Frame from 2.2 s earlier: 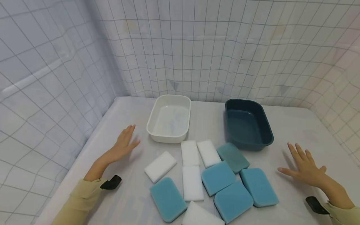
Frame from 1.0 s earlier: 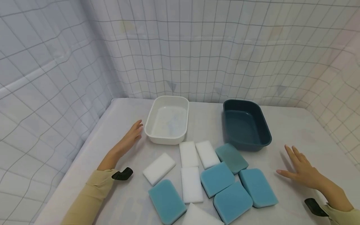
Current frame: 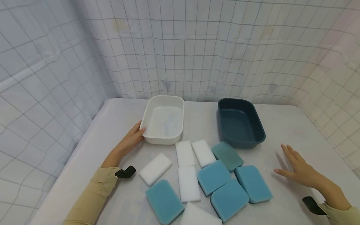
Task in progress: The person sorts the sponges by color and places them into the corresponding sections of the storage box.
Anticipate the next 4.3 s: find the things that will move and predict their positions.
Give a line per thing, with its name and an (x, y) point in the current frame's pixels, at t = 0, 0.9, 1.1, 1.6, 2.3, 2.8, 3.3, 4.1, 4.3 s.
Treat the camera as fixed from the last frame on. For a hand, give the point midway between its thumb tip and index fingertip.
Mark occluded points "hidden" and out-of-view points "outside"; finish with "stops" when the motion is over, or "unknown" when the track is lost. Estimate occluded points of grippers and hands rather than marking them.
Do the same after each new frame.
blue sponge: (254, 184) (254, 184) (254, 184) (254, 184) (251, 182) (252, 181) (255, 181) (250, 162) (245, 157)
right hand: (272, 156) (266, 162) (262, 164) (251, 173) (242, 182) (244, 183) (251, 185) (248, 166) (244, 161)

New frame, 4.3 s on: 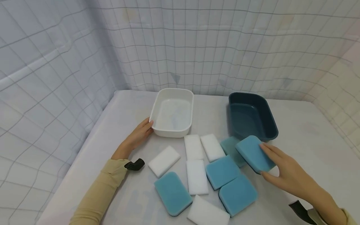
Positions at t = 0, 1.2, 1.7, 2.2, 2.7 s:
blue sponge: (255, 154) (234, 134) (227, 132) (217, 128) (210, 123)
right hand: (255, 158) (233, 137) (226, 134) (217, 130) (209, 127)

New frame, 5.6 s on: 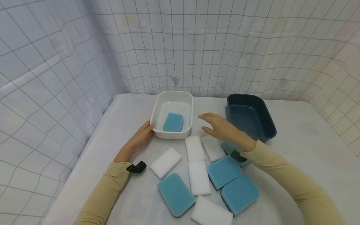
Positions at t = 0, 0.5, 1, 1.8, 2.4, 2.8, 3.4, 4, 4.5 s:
right hand: (195, 123) (198, 126) (206, 129) (214, 135) (218, 141) (220, 142) (221, 146) (222, 154) (223, 155)

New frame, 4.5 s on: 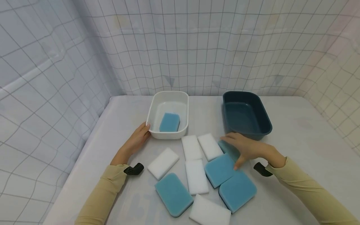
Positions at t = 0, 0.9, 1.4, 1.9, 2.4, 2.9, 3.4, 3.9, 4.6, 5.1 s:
gray-teal sponge: (231, 150) (235, 152) (236, 153) (239, 151) (238, 150) (241, 146) (229, 139) (216, 133) (200, 125) (192, 118)
right hand: (221, 153) (228, 153) (230, 152) (232, 150) (232, 148) (234, 144) (223, 137) (211, 132) (194, 123) (186, 118)

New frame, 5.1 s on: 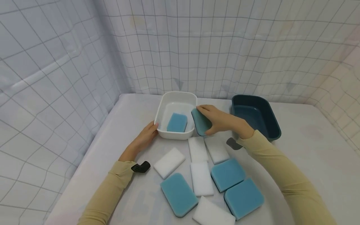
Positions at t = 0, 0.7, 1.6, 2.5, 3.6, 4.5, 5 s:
gray-teal sponge: (201, 121) (192, 113) (182, 113) stops
right hand: (195, 120) (185, 111) (180, 112) (192, 118) (204, 131) (213, 150) (214, 163)

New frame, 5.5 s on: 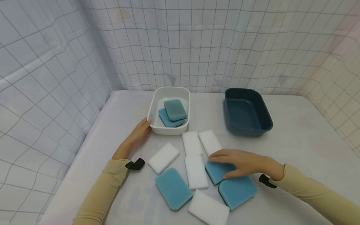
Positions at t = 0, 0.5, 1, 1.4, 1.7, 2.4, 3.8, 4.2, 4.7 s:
blue sponge: (221, 169) (221, 168) (220, 168) (220, 165) (218, 163) (214, 159) (196, 145) (193, 142) (188, 140)

